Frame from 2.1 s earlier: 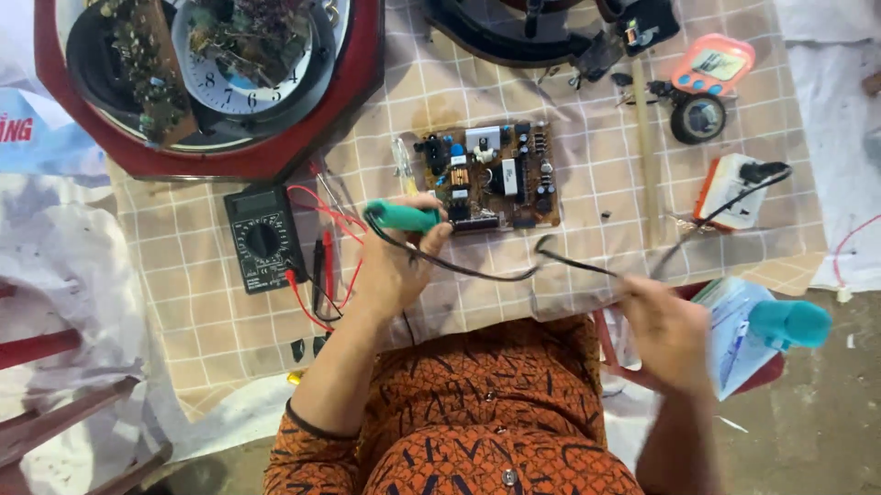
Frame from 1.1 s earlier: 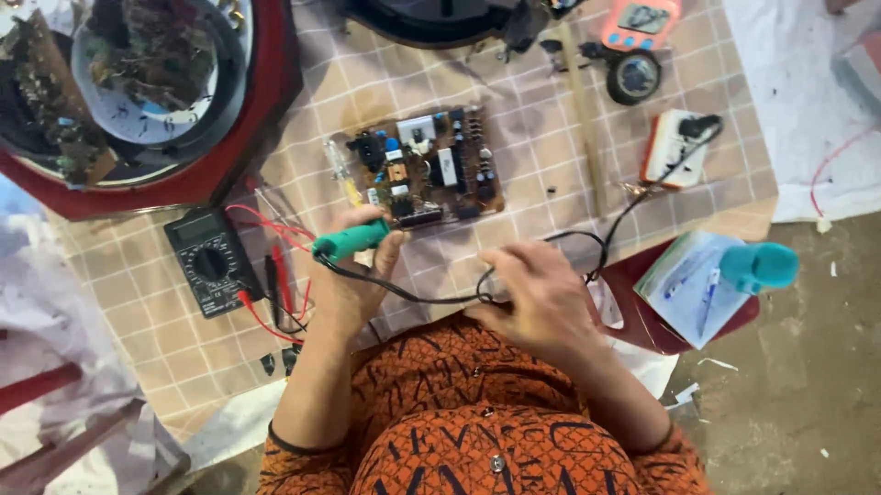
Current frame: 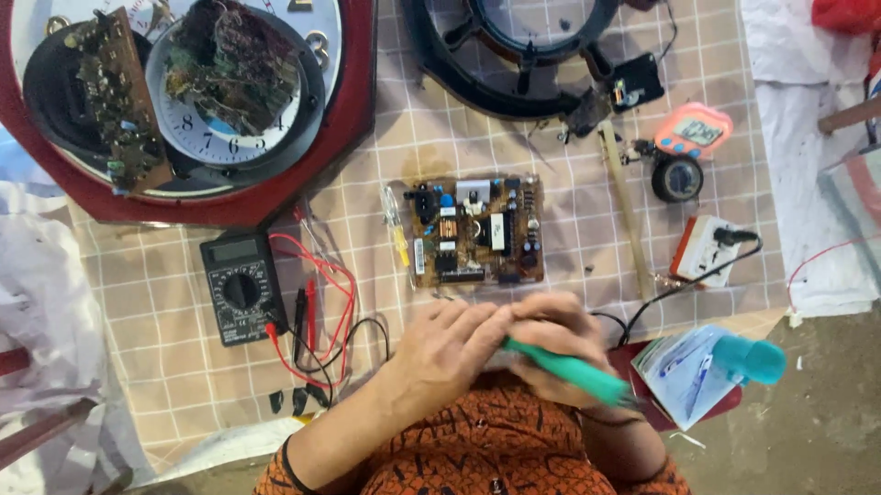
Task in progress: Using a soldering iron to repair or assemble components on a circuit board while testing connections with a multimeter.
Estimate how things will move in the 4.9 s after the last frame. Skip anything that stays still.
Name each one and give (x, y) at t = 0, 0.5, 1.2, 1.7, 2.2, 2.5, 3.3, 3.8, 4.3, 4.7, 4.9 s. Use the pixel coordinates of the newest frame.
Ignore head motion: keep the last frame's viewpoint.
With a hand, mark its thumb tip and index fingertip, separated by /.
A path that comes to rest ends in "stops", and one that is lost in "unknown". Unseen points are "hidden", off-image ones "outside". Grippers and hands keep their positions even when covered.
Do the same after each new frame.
green-handled soldering iron: (540, 357) (665, 220) (642, 213) (643, 209) (624, 218) (620, 224) (626, 204) (622, 212) (634, 211) (620, 224) (623, 227)
left hand: (499, 333)/(508, 307) (442, 281)/(409, 216) (428, 266)/(407, 221) stops
right hand: (513, 363)/(514, 333) (694, 212)/(679, 214) (661, 208)/(650, 208) (670, 205)/(658, 204) (644, 217)/(640, 217) (609, 221)/(617, 221) (603, 195)/(591, 188) (599, 199)/(586, 194) (623, 201)/(605, 196) (598, 217)/(584, 212) (598, 224)/(584, 214)

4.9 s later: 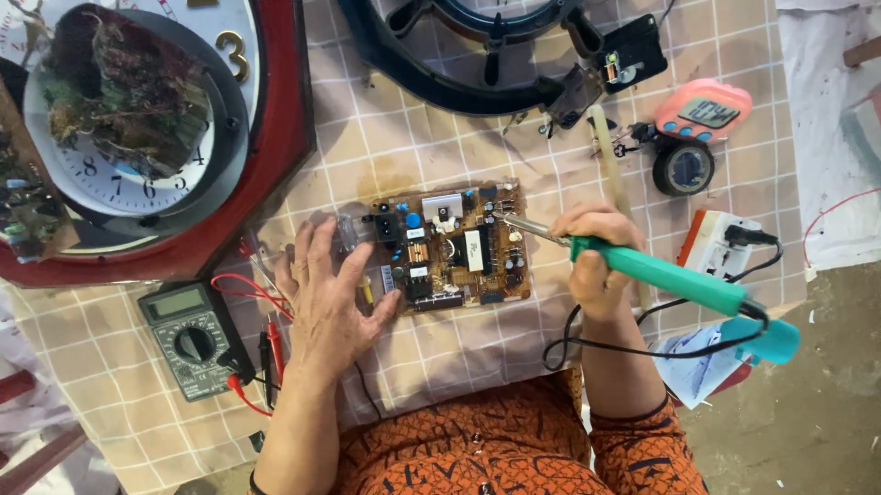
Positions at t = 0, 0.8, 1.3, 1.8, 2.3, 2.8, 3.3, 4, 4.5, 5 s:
green-handled soldering iron: (614, 257) (577, 259) (569, 267) (620, 251) (643, 249) (622, 272) (571, 324) (661, 240) (660, 213) (667, 215)
right hand: (583, 258)/(568, 236) (542, 256)/(543, 241) (531, 259)/(531, 247) (589, 243)/(579, 238) (617, 239)/(601, 233) (577, 257)/(573, 253) (530, 299)/(534, 291) (638, 223)/(625, 224) (637, 195)/(624, 198) (647, 196)/(628, 198)

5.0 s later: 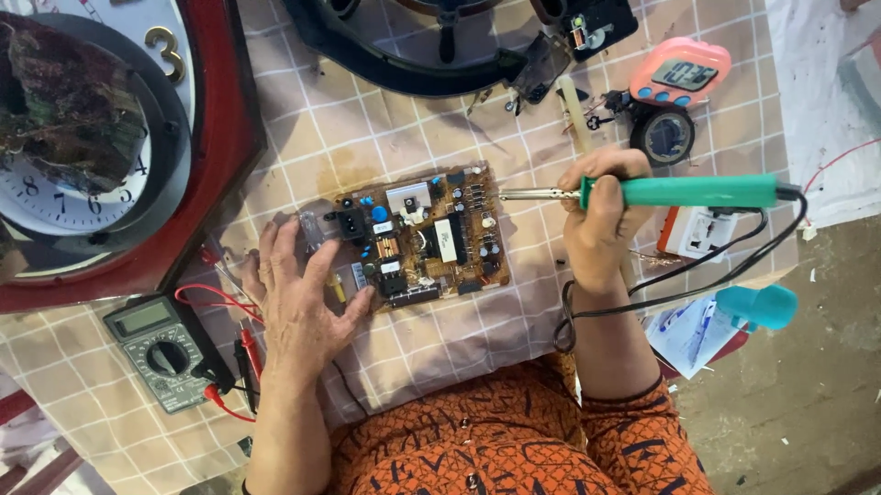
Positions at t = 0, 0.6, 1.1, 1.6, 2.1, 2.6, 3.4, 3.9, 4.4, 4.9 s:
green-handled soldering iron: (633, 193) (627, 177) (631, 186) (643, 187) (628, 203) (614, 227) (626, 217) (608, 235) (635, 190) (622, 205)
right hand: (610, 173)/(593, 176) (577, 182)/(594, 162) (589, 182)/(597, 170) (601, 185)/(608, 174) (580, 203)/(592, 191) (554, 215)/(572, 209) (567, 217)/(583, 207) (543, 235)/(577, 220) (583, 195)/(608, 185) (566, 207)/(593, 194)

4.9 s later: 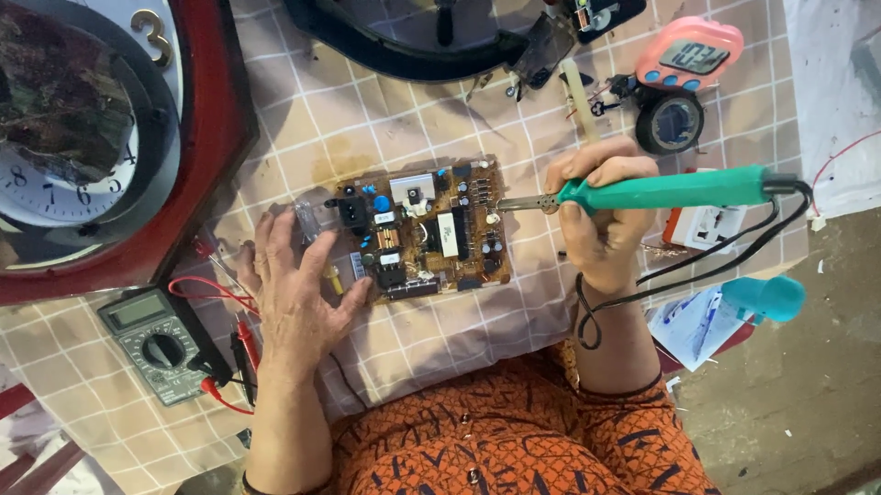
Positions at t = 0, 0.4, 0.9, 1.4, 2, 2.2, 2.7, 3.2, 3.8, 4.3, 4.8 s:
green-handled soldering iron: (626, 195) (628, 197) (614, 198) (606, 185) (598, 175) (599, 177) (601, 185) (652, 167) (644, 147) (655, 192) (646, 175)
left hand: (373, 280)/(332, 237) (373, 280)/(333, 237) (373, 281)/(334, 237) (371, 281)/(334, 239) (408, 323)/(377, 246) (401, 312)/(377, 242) (407, 307)/(377, 243) stops
right hand: (567, 197)/(596, 183) (571, 200)/(600, 187) (548, 206)/(581, 192) (550, 194)/(578, 180) (549, 187)/(573, 170) (554, 188)/(573, 170) (551, 192)/(574, 176) (610, 166)/(635, 161) (590, 167)/(596, 149) (588, 188)/(601, 177) (594, 159)/(600, 175)

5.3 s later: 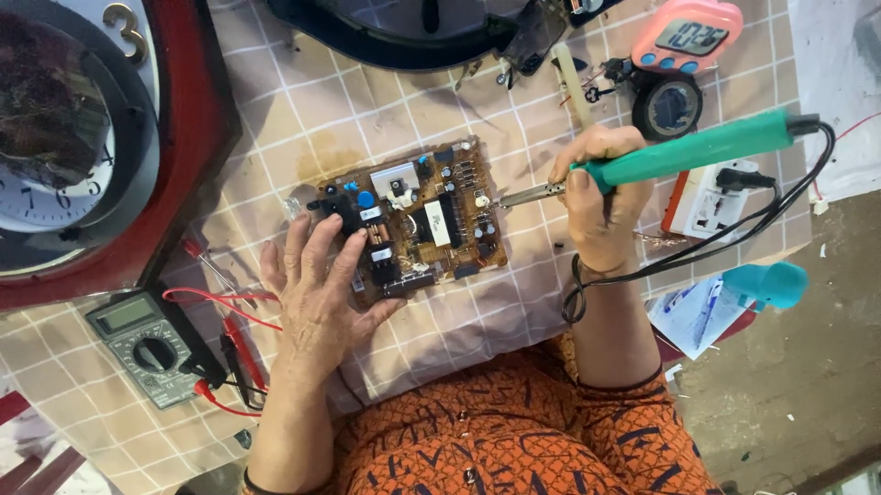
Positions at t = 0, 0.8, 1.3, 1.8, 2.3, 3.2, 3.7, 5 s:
green-handled soldering iron: (639, 165) (636, 164) (624, 184) (607, 185) (618, 169) (664, 205) (630, 277) (626, 300)
right hand: (571, 163)/(581, 159) (567, 162)/(578, 171) (552, 190)/(571, 182) (544, 207)/(555, 184) (567, 195)/(568, 170) (590, 210)/(613, 187) (601, 274)/(617, 263) (602, 302)/(617, 283)

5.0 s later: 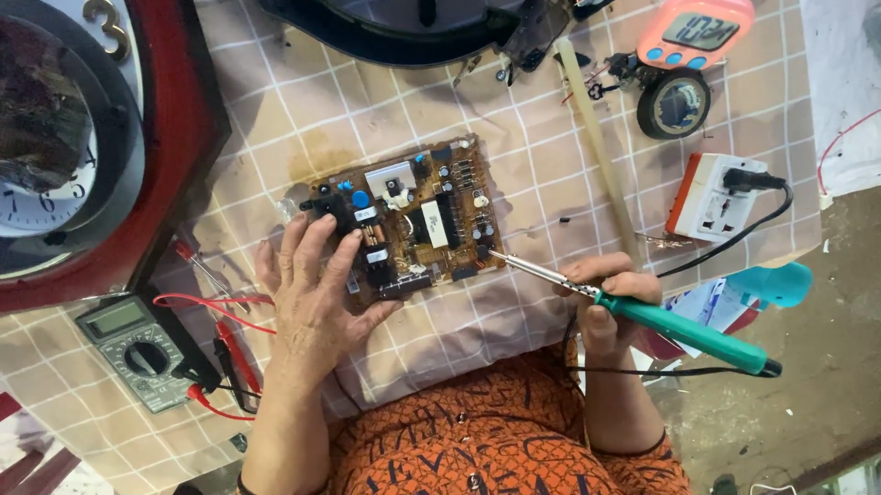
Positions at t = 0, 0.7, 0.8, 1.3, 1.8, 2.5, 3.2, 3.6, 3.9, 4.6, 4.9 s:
green-handled soldering iron: (626, 308) (628, 304) (635, 304) (623, 298) (625, 293) (618, 301) (614, 332) (561, 319) (556, 314) (560, 316) (525, 333)
right hand: (602, 310)/(618, 289) (602, 310)/(616, 289) (612, 309)/(625, 290) (597, 303)/(608, 282) (606, 299)/(615, 281) (590, 305)/(598, 290) (585, 332)/(600, 318) (550, 325)/(551, 309) (540, 318)/(544, 307) (545, 321)/(547, 308) (509, 342)/(514, 334)

